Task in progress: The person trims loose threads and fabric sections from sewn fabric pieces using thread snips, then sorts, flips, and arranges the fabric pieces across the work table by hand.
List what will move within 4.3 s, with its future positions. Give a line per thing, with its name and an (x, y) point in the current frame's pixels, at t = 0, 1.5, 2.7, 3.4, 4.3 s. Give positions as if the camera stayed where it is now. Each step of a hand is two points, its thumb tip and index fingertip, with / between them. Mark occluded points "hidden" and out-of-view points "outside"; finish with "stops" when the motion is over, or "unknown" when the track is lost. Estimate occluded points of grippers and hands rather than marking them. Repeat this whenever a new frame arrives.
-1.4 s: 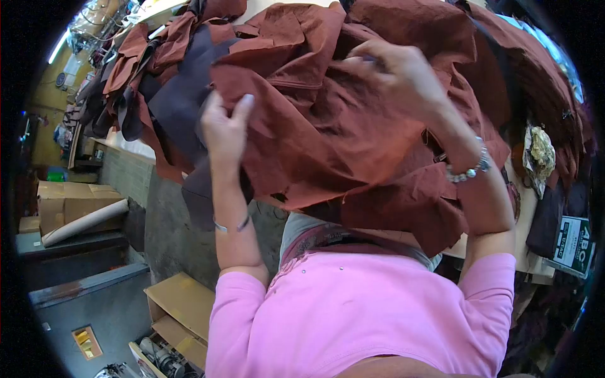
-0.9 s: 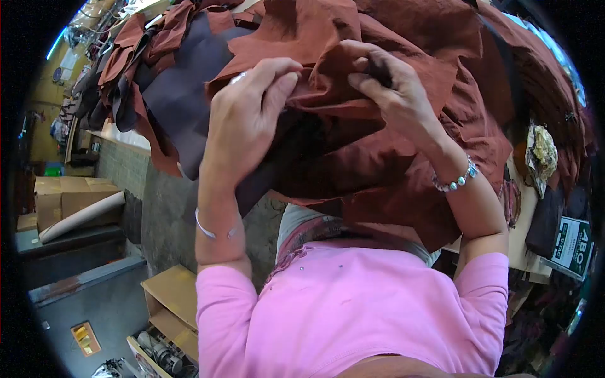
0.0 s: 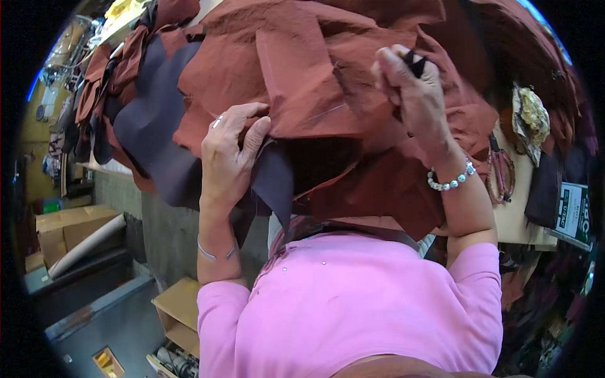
black thread snips: (413, 64) (376, 112) (337, 216) (355, 123) (349, 124)
rust-brown sewn fabric piece with gray lining: (284, 99) (240, 126) (269, 117) (278, 119) (282, 119)
left hand: (269, 120)/(262, 113) (141, 148)/(142, 152) (289, 125)/(306, 114) (315, 138)/(318, 102) (329, 142)/(335, 95)
right hand: (384, 48)/(378, 72) (319, 127)/(308, 116) (334, 190)/(325, 181) (356, 137)/(341, 101) (369, 134)/(352, 109)

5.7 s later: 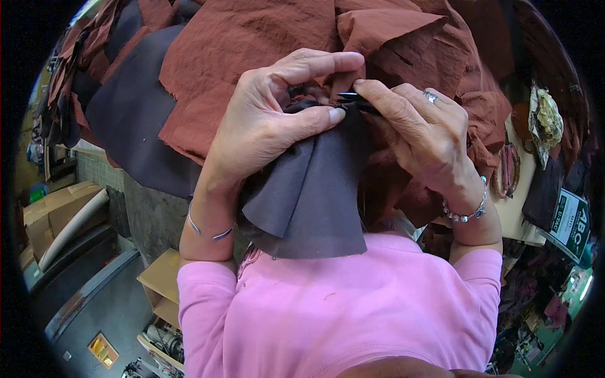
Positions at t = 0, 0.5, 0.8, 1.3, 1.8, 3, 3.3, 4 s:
black thread snips: (361, 102) (366, 102) (367, 103) (374, 103) (356, 103) (352, 108) (361, 106) (358, 110)
left hand: (335, 120)/(353, 61) (338, 120)/(356, 62) (337, 120)/(358, 64) (338, 121)/(359, 67) (343, 123)/(360, 64) (349, 125)/(369, 69) (349, 124)/(370, 64) (353, 127)/(376, 68)
right hand: (381, 117)/(365, 86) (375, 118)/(366, 91) (382, 120)/(367, 89) (373, 122)/(363, 86) (396, 118)/(368, 86) (388, 124)/(368, 92) (406, 122)/(376, 88) (404, 129)/(376, 92)

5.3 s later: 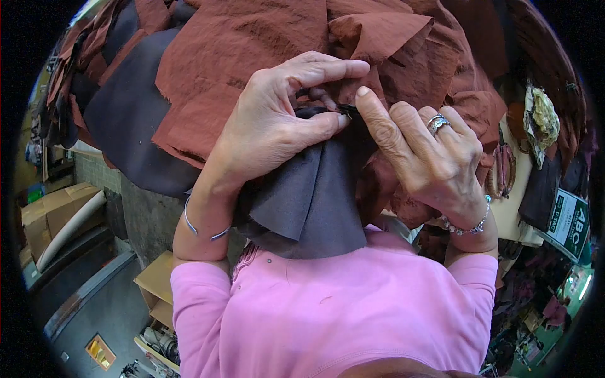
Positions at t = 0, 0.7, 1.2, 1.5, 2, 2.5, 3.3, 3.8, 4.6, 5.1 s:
black thread snips: (350, 111) (389, 102) (337, 35) (371, 5) (516, 39) (550, 57) (366, 66) (380, 49) stops
rust-brown sewn fabric piece with gray lining: (276, 87) (274, 81) (264, 77) (274, 62) (247, 9) (307, 43) (290, 66) (311, 67) (314, 71) (317, 78)
left hand: (344, 128)/(365, 71) (345, 121)/(346, 50) (337, 123)/(311, 72) (301, 131)/(321, 104) unknown
right hand: (399, 132)/(368, 92) (379, 119)/(379, 71) (319, 67)/(314, 50) (339, 6)/(335, 3) (508, 13)/(503, 5) (511, 59)/(515, 29) (346, 69)/(329, 33) (347, 68)/(334, 57) (356, 77)/(343, 61) (365, 62)/(349, 36)

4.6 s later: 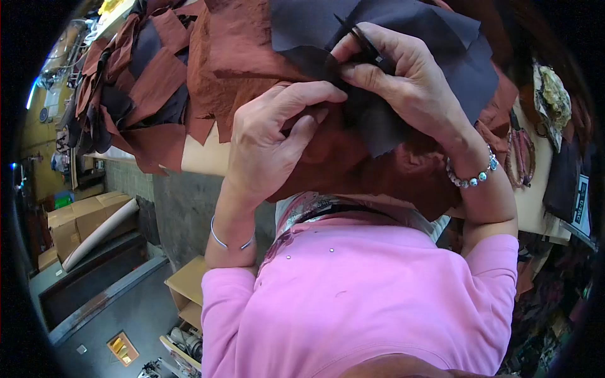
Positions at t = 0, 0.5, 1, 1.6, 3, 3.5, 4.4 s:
black thread snips: (367, 47) (365, 45) (385, 159) (371, 121) (382, 113) (437, 99) hidden
rust-brown sewn fabric piece with gray lining: (312, 71) (316, 77) (325, 82) (323, 78) (334, 76) (309, 34) (358, 43)
left hand: (313, 108)/(331, 93) (336, 131)/(338, 93) (332, 128)/(334, 89) (328, 129)/(330, 88) (347, 124)/(343, 78) (339, 131)/(370, 95) (263, 3)/outside
right hand: (348, 71)/(336, 59) (354, 58)/(339, 37) (378, 181)/(365, 133) (370, 138)/(358, 96) (378, 125)/(375, 92) (418, 102)/(422, 57) (476, 60)/(464, 43)

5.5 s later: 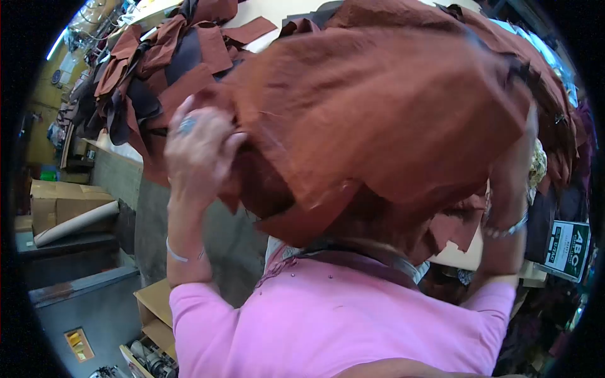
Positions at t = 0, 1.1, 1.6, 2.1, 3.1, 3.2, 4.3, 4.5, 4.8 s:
black thread snips: hidden (308, 214) (370, 199) (451, 177) (425, 146) (426, 146) (415, 190) (410, 184) (388, 186)
rust-brown sewn fabric piece with gray lining: (364, 123) (345, 136) (367, 182) (367, 180) (376, 174) (375, 175) (370, 177) stops
left hand: (243, 132)/(229, 129) (289, 123)/(296, 100) (305, 164)/(319, 143) (329, 193)/(345, 195) (365, 192)/(368, 173) (360, 189)/(376, 173) (360, 188)/(372, 167) (360, 193)/(369, 165) (362, 190)/(371, 160)
right hand: (495, 102)/(499, 80) (317, 213)/(308, 189) (433, 120)/(424, 102) (431, 176)/(408, 150) (411, 150)/(403, 138) (411, 148)/(403, 139) (393, 191)/(388, 178) (392, 190)/(391, 166) (386, 196)/(389, 171)

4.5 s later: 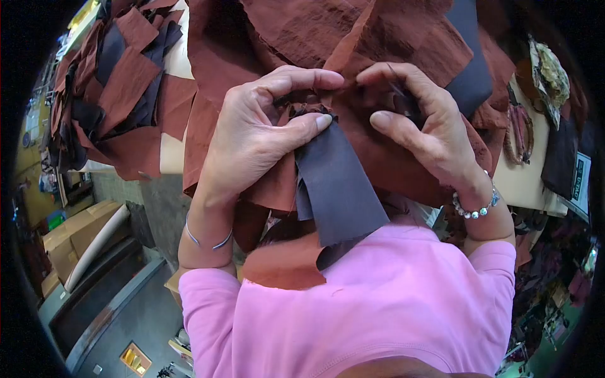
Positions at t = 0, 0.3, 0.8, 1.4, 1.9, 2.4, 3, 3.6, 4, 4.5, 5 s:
black thread snips: (405, 99) (370, 107) (363, 106) (360, 109) (357, 111) (377, 114) (332, 36) (541, 37) hidden (378, 5) (386, 49)
rust-brown sewn fabric piece with gray lining: (336, 99) (335, 99) (336, 96) (337, 99) (339, 101) (344, 98) (350, 100) (249, 32) outside (311, 44) (313, 61)
left hand: (327, 125)/(334, 82) (329, 121)/(335, 74) (333, 120)/(335, 68) (340, 127)/(351, 75) (342, 131)/(356, 81) (345, 119)/(337, 58) (340, 125)/(304, 86) (102, 32)/(103, 13) (283, 30)/outside (268, 41)/(277, 6) (283, 39)/(306, 23)
right hand: (377, 111)/(367, 76) (372, 122)/(365, 84) (384, 122)/(369, 85) (392, 121)/(371, 89) (377, 122)/(375, 99) (391, 131)/(374, 95) (323, 74)/(306, 45) unknown

